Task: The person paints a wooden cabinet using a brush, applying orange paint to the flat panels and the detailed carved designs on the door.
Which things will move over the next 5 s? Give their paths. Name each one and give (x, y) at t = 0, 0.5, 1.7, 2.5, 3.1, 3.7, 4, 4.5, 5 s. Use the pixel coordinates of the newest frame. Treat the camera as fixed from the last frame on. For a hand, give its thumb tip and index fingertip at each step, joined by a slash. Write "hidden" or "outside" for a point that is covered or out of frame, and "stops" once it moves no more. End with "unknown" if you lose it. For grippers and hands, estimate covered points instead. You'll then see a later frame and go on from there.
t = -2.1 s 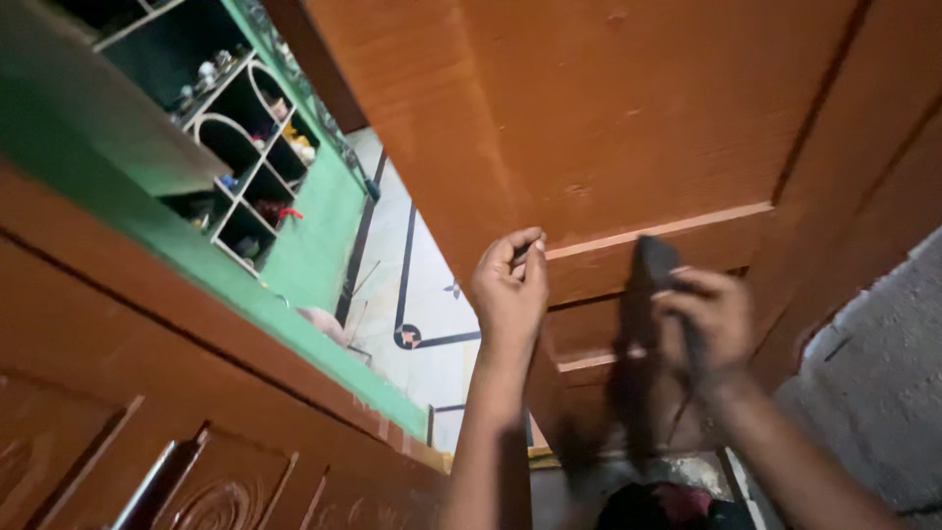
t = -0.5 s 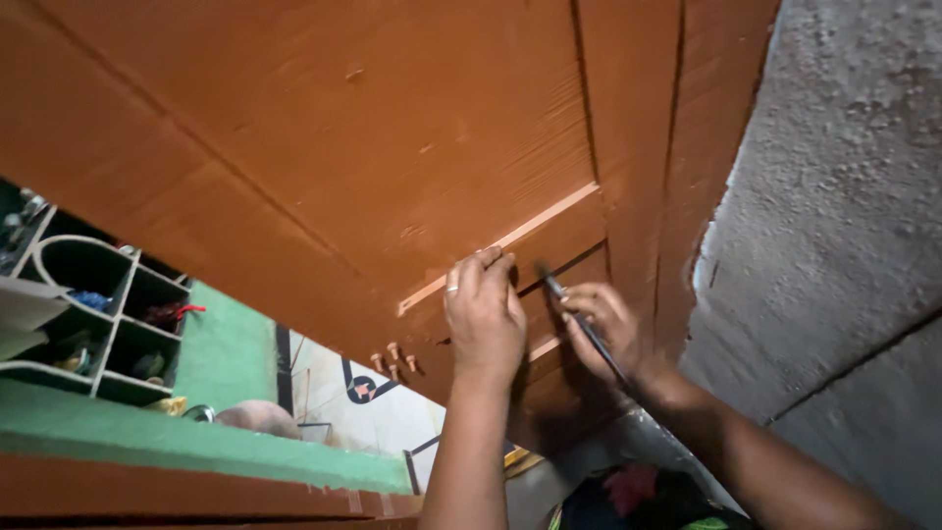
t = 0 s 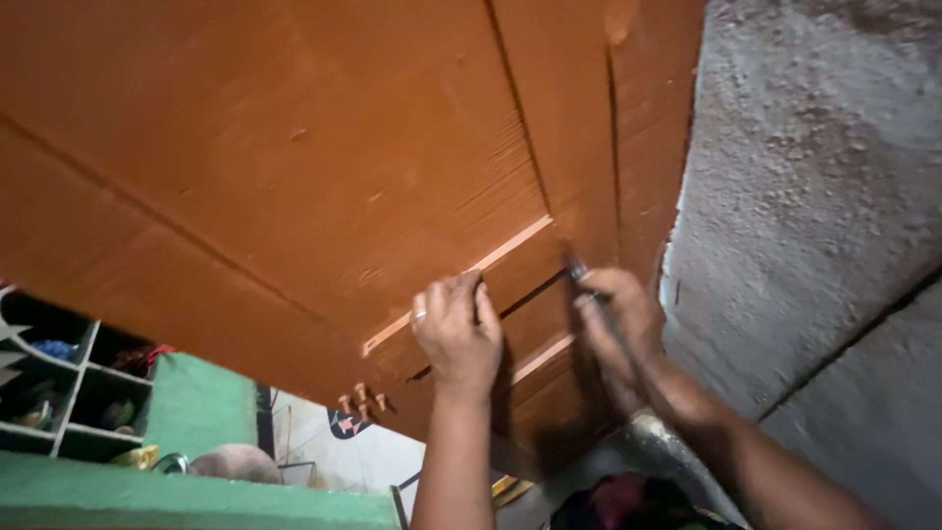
black long-handled brush: (603, 312) (661, 260) (625, 251) (582, 179) (540, 177) (462, 82) (491, 159) (364, 295) (386, 325)
left hand: (479, 289)/(474, 273) (534, 263)/(524, 239) (562, 240)/(558, 218) (551, 264)/(545, 249) (558, 246)/(538, 209) (550, 251)/(541, 223) (509, 258)/(499, 235) (501, 267)/(487, 246) (492, 259)/(510, 263)
right hand: (584, 305)/(590, 288) (641, 244)/(652, 229) (601, 235)/(607, 219) (535, 159)/(524, 141) (477, 172)/(462, 128) (407, 103)/(397, 34) (426, 168)/(404, 127) (308, 286)/(270, 274) (364, 351)/(334, 342)

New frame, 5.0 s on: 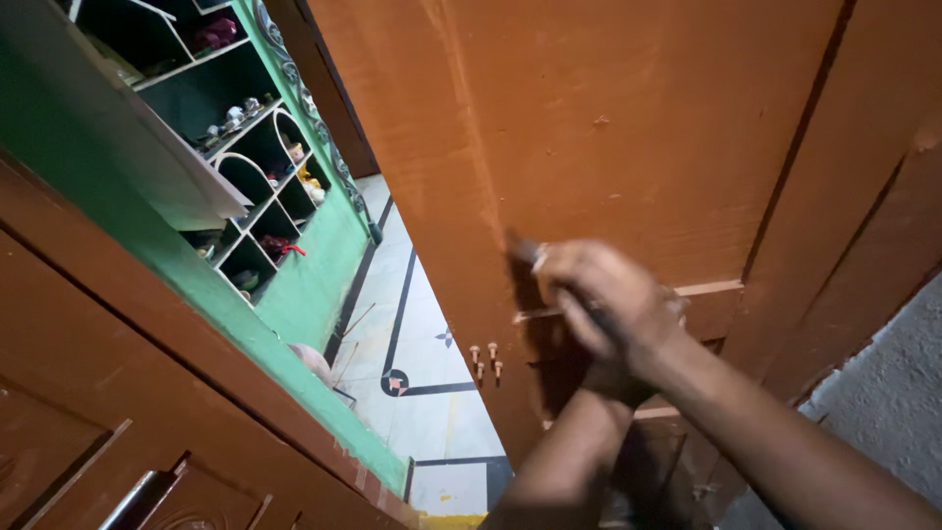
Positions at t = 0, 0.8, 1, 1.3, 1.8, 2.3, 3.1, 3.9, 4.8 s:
black long-handled brush: (581, 302) (618, 300) (706, 297) (628, 337) (569, 364) (549, 404) (563, 425) (610, 437) (601, 437)
orange-brown panelled wooden door: (615, 206) (615, 206) (615, 206) (619, 229) (618, 216) (621, 220) (611, 261) (602, 282) (602, 282)
left hand: (666, 296)/(680, 308) (646, 347)/(643, 334) (604, 344)/(607, 324) (492, 314)/(498, 298) (464, 309)/(463, 294) (471, 305)/(468, 291) (459, 312)/(427, 295) (576, 399)/(581, 359) (576, 376)/(593, 349)
right hand: (551, 313)/(534, 294) (595, 300)/(576, 283) (688, 305)/(667, 295) (648, 323)/(624, 306) (552, 360)/(529, 351) (539, 402)/(516, 398) (560, 424)/(537, 399) (605, 432)/(607, 414) (603, 420)/(604, 407)

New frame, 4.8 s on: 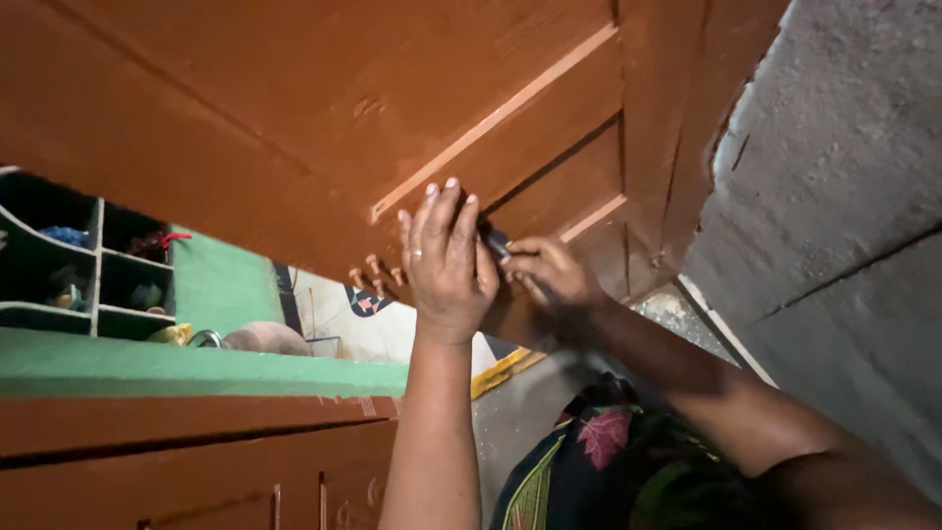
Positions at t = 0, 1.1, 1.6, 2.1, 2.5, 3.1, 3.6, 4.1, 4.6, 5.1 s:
black long-handled brush: (533, 280) (551, 285) (597, 253) (560, 282) (608, 256) (645, 222) (673, 229) (642, 243) (569, 297) (604, 309)
left hand: (471, 240)/(472, 201) (459, 211)/(435, 173) (461, 208)/(440, 174) (468, 223)/(443, 168) (462, 204)/(438, 163) (461, 203)/(438, 171) (460, 206)/(436, 169) (538, 235)/(530, 203) (523, 291)/(515, 274) (577, 292)/(569, 266)
right hand: (529, 261)/(523, 249) (532, 290)/(524, 290) (583, 259)/(565, 245) (555, 269)/(545, 276) (607, 251)/(596, 252) (638, 231)/(634, 229) (644, 225)/(641, 219) (626, 243)/(623, 233) (576, 296)/(567, 290) (613, 303)/(597, 285)

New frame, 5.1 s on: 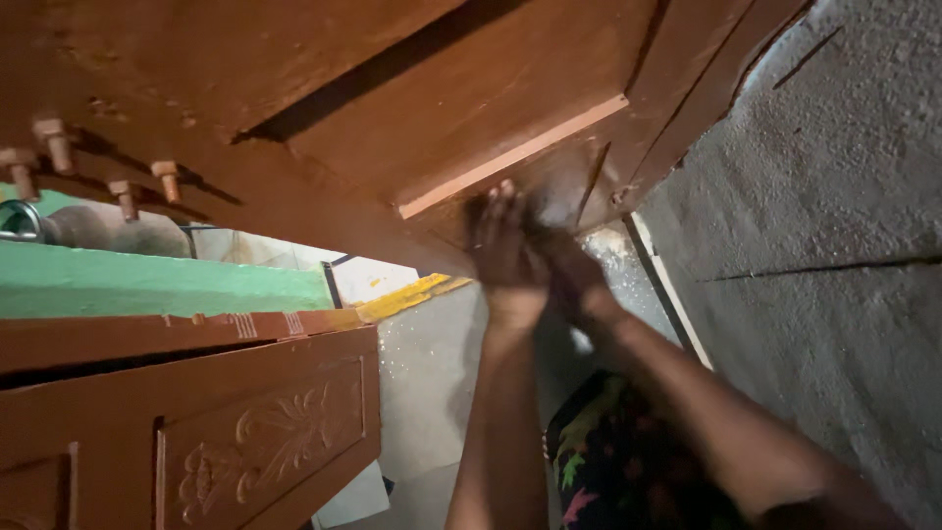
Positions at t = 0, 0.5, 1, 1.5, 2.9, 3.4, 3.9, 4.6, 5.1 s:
black long-handled brush: (556, 262) (599, 201) (535, 236) (485, 273) (498, 283) (595, 227) (521, 283) (733, 162) (790, 135)
left hand: (524, 234)/(521, 194) (443, 247)/(426, 223) (445, 266)/(433, 245) (439, 278)/(427, 258) (464, 282)/(460, 266) (484, 272)/(477, 252) (491, 277)/(484, 257) (548, 239)/(544, 217) (612, 201)/(611, 170)
right hand: (570, 256)/(553, 225) (589, 224)/(593, 201) (544, 265)/(533, 233) (502, 269)/(489, 247) (493, 282)/(484, 266) (589, 229)/(574, 210) (522, 274)/(513, 263) (732, 139)/(726, 135) (778, 118)/(776, 103)

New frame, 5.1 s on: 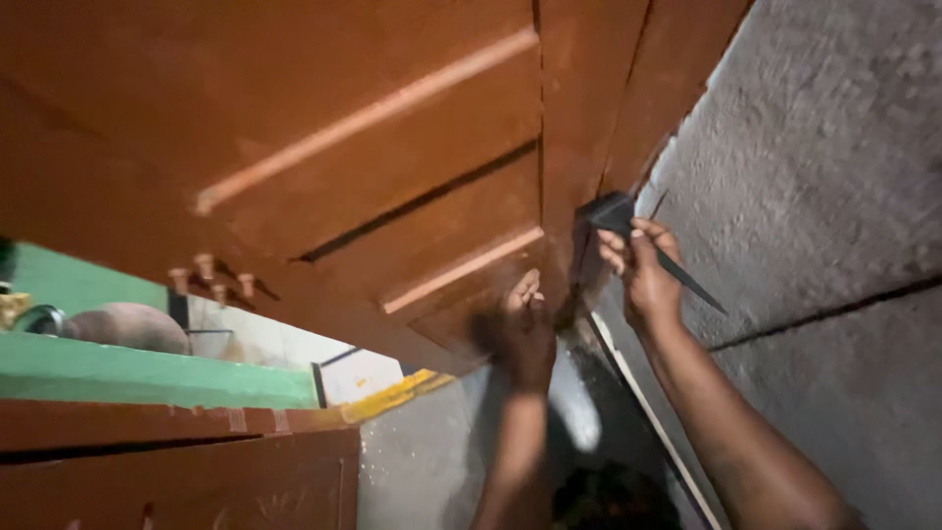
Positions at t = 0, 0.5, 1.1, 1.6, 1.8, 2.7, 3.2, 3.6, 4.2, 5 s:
black long-handled brush: (651, 250) (677, 229) (636, 159) (598, 177) (621, 191) (503, 261) (439, 238) (357, 279) (317, 326) (341, 246)
orange-brown panelled wooden door: (353, 118) (353, 118) (353, 118) (353, 118) (353, 118) (353, 118) (353, 118) outside outside outside
left hand: (535, 296)/(533, 275) (614, 260)/(612, 224) (548, 210)/(535, 164) (432, 205)/(418, 154) (454, 182)/(442, 130) (395, 130)/(386, 77) (309, 196)/(286, 150) (188, 245)/(164, 215) (155, 261)/(113, 247) (173, 236)/(86, 233)
right hand: (640, 240)/(638, 230) (654, 227)/(654, 212) (597, 142)/(595, 120) (585, 167)/(582, 139) (589, 174)/(586, 152) (493, 223)/(467, 204) (427, 233)/(398, 216) (365, 270)/(323, 258) (300, 315)/(267, 304) (295, 247)/(278, 239)

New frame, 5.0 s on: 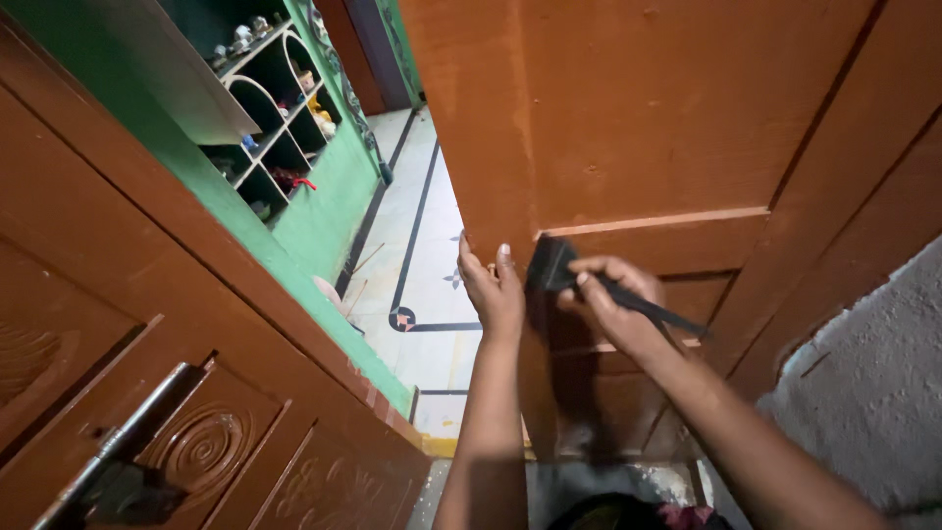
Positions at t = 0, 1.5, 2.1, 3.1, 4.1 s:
black long-handled brush: (606, 287) (665, 150) (666, 76) outside (795, 78)
orange-brown panelled wooden door: (655, 140) (675, 101) (673, 95) (680, 82) (682, 83)
left hand: (504, 249)/(464, 232) (593, 197)/(562, 142) (662, 179)/(640, 122) (643, 6)/outside (633, 38)/outside
right hand: (580, 278)/(571, 270) (625, 146)/(621, 128) (614, 85)/(611, 61) outside (796, 53)/(799, 18)

